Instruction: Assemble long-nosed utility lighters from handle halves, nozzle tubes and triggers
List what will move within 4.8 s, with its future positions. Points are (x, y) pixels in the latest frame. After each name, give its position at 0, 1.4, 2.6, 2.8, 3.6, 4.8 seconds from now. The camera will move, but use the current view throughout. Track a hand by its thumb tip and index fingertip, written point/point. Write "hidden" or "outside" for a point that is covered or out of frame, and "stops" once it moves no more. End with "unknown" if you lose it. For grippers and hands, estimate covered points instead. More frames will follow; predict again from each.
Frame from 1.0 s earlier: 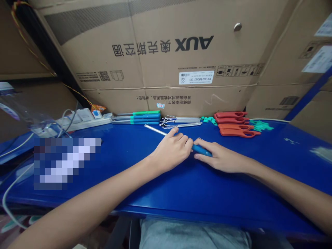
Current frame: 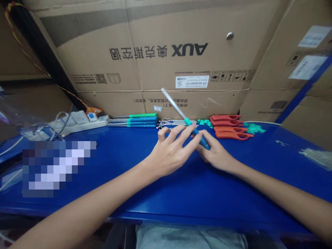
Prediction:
blue long-nosed utility lighter: (189, 123) (187, 134) (186, 134) (184, 133) (171, 145) (167, 154)
left hand: (187, 145)/(196, 138) (190, 135)/(195, 138) (188, 135)/(192, 139) (188, 135)/(192, 138) (181, 147)/(179, 145) (174, 160)/(176, 155)
right hand: (192, 144)/(193, 142) (191, 150)/(191, 149) (190, 150)/(192, 149) (190, 151)/(191, 148) (194, 149)/(193, 143) (276, 133)/(279, 132)

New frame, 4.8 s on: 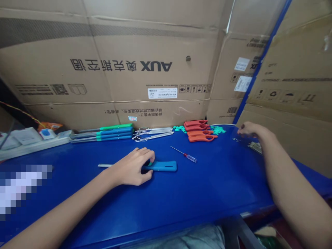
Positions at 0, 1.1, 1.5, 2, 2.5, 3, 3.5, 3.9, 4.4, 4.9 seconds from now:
blue long-nosed utility lighter: (143, 166) (142, 166) (140, 167) stops
tiny metal screw: hidden hidden (172, 149) (171, 157) (169, 158) (170, 160) (170, 161) hidden hidden hidden
left hand: (150, 171)/(152, 166) (163, 168)/(164, 161) (161, 169)/(161, 165) stops
right hand: (233, 133)/(235, 132) (218, 124)/(218, 123) (177, 152)/(173, 147) (173, 159)/(173, 156) (171, 159)/(169, 159) (176, 161)/(170, 162) (178, 161)/(170, 164) (175, 161)/(170, 163) stops

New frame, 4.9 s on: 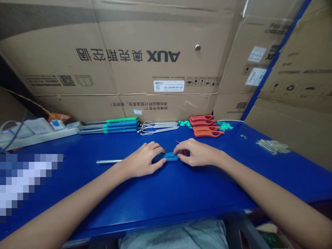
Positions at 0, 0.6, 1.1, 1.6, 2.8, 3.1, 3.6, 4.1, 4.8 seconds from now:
blue long-nosed utility lighter: (143, 159) (141, 165) (141, 169) (141, 169) (142, 166) (142, 166) (141, 164) stops
small screwdriver with clear red handle: hidden hidden hidden hidden hidden hidden hidden (187, 148) (174, 141)
left hand: (166, 160)/(165, 155) (169, 162)/(165, 157) (170, 163)/(166, 157) (171, 164)/(167, 158) (170, 164)/(168, 159) (169, 164)/(167, 159) (169, 163)/(167, 158) (166, 163)/(164, 158) (171, 164)/(176, 157)
right hand: (180, 157)/(174, 158) (177, 153)/(177, 154) (176, 152)/(178, 152) (177, 152)/(179, 154) (178, 154)/(179, 156) (180, 155)/(180, 157) (178, 155)/(178, 156) (185, 150)/(188, 148) (183, 144)/(179, 143)

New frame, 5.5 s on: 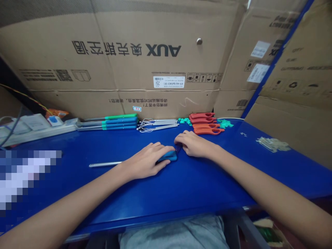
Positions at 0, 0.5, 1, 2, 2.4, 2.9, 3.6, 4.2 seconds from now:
small screwdriver with clear red handle: (178, 145) (182, 134) (178, 134) stops
right hand: (184, 145)/(176, 147) (180, 138)/(183, 135) (174, 139)/(178, 134) (175, 139)/(174, 118) (177, 138)/(174, 120) stops

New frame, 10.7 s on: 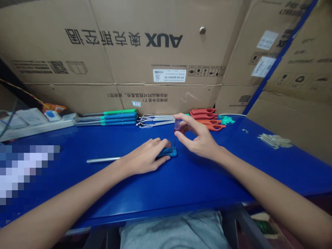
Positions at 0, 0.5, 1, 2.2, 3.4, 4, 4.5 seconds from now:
right hand: (178, 134)/(172, 117) (178, 133)/(175, 117) (176, 134)/(173, 116) (175, 135)/(171, 115) (176, 134)/(172, 113) (173, 134)/(171, 136) (170, 135)/(173, 139)

